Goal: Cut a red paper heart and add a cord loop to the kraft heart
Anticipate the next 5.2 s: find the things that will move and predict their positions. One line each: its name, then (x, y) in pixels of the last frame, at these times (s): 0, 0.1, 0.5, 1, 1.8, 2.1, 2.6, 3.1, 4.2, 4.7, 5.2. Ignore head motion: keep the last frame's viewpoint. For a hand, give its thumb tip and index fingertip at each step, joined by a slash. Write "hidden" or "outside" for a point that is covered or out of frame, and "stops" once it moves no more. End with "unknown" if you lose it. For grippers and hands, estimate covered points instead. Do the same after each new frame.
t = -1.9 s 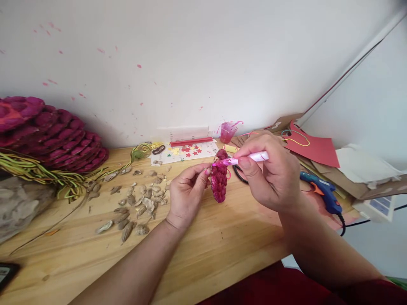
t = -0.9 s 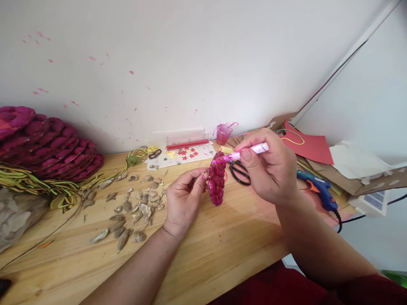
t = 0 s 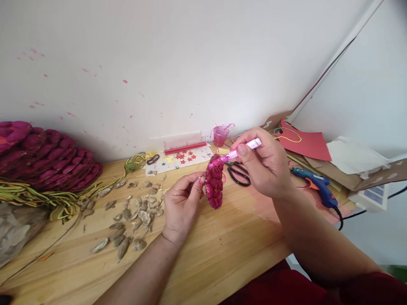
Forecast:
magenta shell-covered heart ornament: (214, 183) (214, 183) (214, 183) (214, 183) (214, 183) (215, 183) (215, 182) (215, 183) (212, 181) (212, 191) (218, 191)
left hand: (206, 179)/(206, 175) (206, 179)/(206, 175) (207, 179)/(206, 174) (206, 178)/(206, 174) (206, 178)/(205, 173) (206, 179)/(205, 173) (206, 179)/(205, 173) (204, 179)/(205, 173) (197, 174)/(197, 171) (201, 176)/(201, 173) (203, 180)/(202, 173)
right hand: (239, 147)/(236, 150) (238, 146)/(236, 150) (237, 145)/(237, 148) (240, 142)/(238, 147) (239, 142)/(236, 149) (241, 139)/(239, 148) (241, 138)/(238, 146) (241, 136)/(240, 145) (234, 140)/(232, 145) (231, 141)/(232, 149) (229, 141)/(231, 151)

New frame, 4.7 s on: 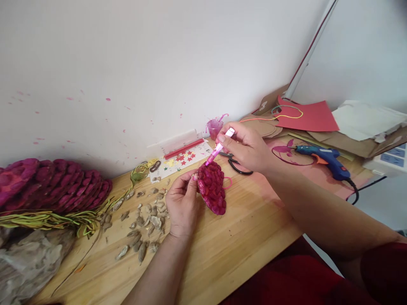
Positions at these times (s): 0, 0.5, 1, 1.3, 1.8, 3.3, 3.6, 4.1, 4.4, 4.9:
magenta shell-covered heart ornament: (212, 187) (218, 186) (218, 182) (216, 179) (214, 190) (208, 195) stops
white and pink paintbrush: (219, 147) (220, 147) (219, 148) (219, 146) (220, 146) (216, 152) (216, 152) (216, 152) (214, 154) (213, 156)
left hand: (198, 175)/(198, 172) (201, 178)/(200, 171) (200, 175)/(200, 176) (198, 174)/(197, 175) (198, 175)/(194, 176) (196, 176)/(190, 175) stops
right hand: (217, 136)/(222, 143) (216, 136)/(222, 144) (216, 137)/(221, 145) (217, 136)/(221, 142) (218, 136)/(221, 142) (214, 145)/(217, 149) (214, 147)/(217, 150) (215, 146)/(217, 150) (212, 149)/(215, 151) (211, 153)/(213, 154)

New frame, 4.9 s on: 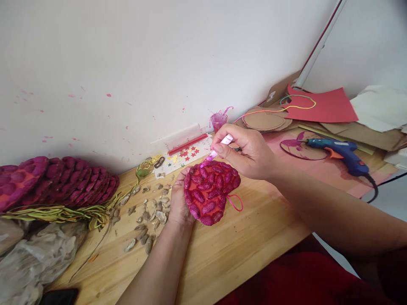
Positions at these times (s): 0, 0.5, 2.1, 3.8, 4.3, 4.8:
white and pink paintbrush: (216, 152) (218, 149) (221, 146) (220, 147) (222, 147) (223, 138)
right hand: (214, 149)/(216, 150) (217, 145)/(219, 146) (220, 136)/(223, 141) (217, 138)/(222, 143) (217, 137)/(222, 143) (220, 128)/(224, 135)

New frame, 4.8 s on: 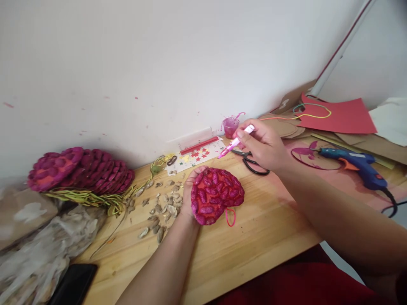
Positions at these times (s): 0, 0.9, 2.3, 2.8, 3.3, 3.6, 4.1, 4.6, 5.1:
magenta shell-covered heart ornament: hidden (224, 180) (18, 145) (42, 147) (62, 149) (72, 150) stops
white and pink paintbrush: (236, 141) (238, 134) (225, 140) (225, 141) (223, 142) (224, 142) stops
magenta shell ornament with yellow-green tassel: (55, 169) (55, 169) (55, 169) (53, 169) (50, 169) (48, 169) (58, 163) (69, 161) (73, 160)
right hand: (234, 132)/(237, 138) (239, 127)/(243, 130) (232, 140)/(234, 137) (231, 140)/(233, 138) stops

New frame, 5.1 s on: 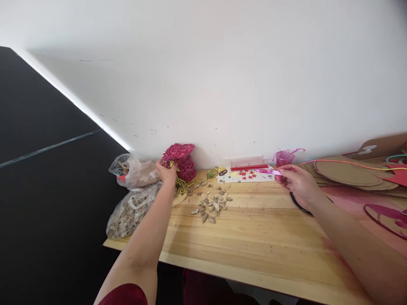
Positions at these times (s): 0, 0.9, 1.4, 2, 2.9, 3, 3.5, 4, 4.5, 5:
white and pink paintbrush: (272, 172) (277, 168) (286, 163) (295, 158) (288, 158) stops
orange printed gourd-shaped cardboard cutout: (347, 173) (347, 173) (347, 173) (347, 173) (339, 169) (341, 169) (352, 147) (341, 144) (264, 192) (268, 206)
thin multicolored cord: (385, 169) (385, 169) (385, 169) (385, 169) (385, 169) (385, 169) (385, 169) (385, 169) (385, 169) (323, 180)
left hand: (175, 164)/(162, 160) (183, 169)/(170, 163) (263, 207)/(271, 200) (259, 209)/(266, 209) (250, 198)/(252, 197) (250, 198)/(251, 197) (249, 198)/(249, 196) (252, 200)/(251, 199) (250, 196)/(249, 187) (254, 202)/(255, 195)
right hand: (275, 170)/(280, 170) (283, 167)/(287, 168) unknown

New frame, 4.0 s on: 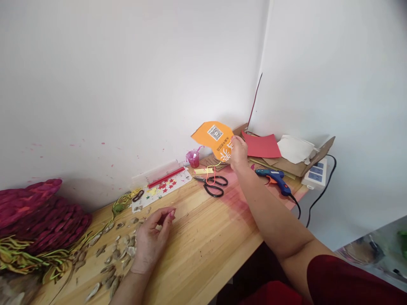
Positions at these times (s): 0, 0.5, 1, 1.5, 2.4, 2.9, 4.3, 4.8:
orange printed gourd-shaped cardboard cutout: (215, 139) (176, 203) (178, 224) (177, 229) (183, 219) (185, 216) (191, 213) (191, 212)
thin multicolored cord: (213, 171) (213, 171) (216, 167) (213, 158) (233, 131) (239, 130) hidden (265, 149)
left hand: (173, 214)/(174, 212) (169, 212)/(168, 201) (174, 217)/(176, 205) stops
right hand: (231, 136)/(226, 138) (188, 172)/(188, 177) (222, 163)/(218, 162) (222, 150)/(221, 150) (238, 114)/(238, 113) (245, 115)/(244, 115) unknown

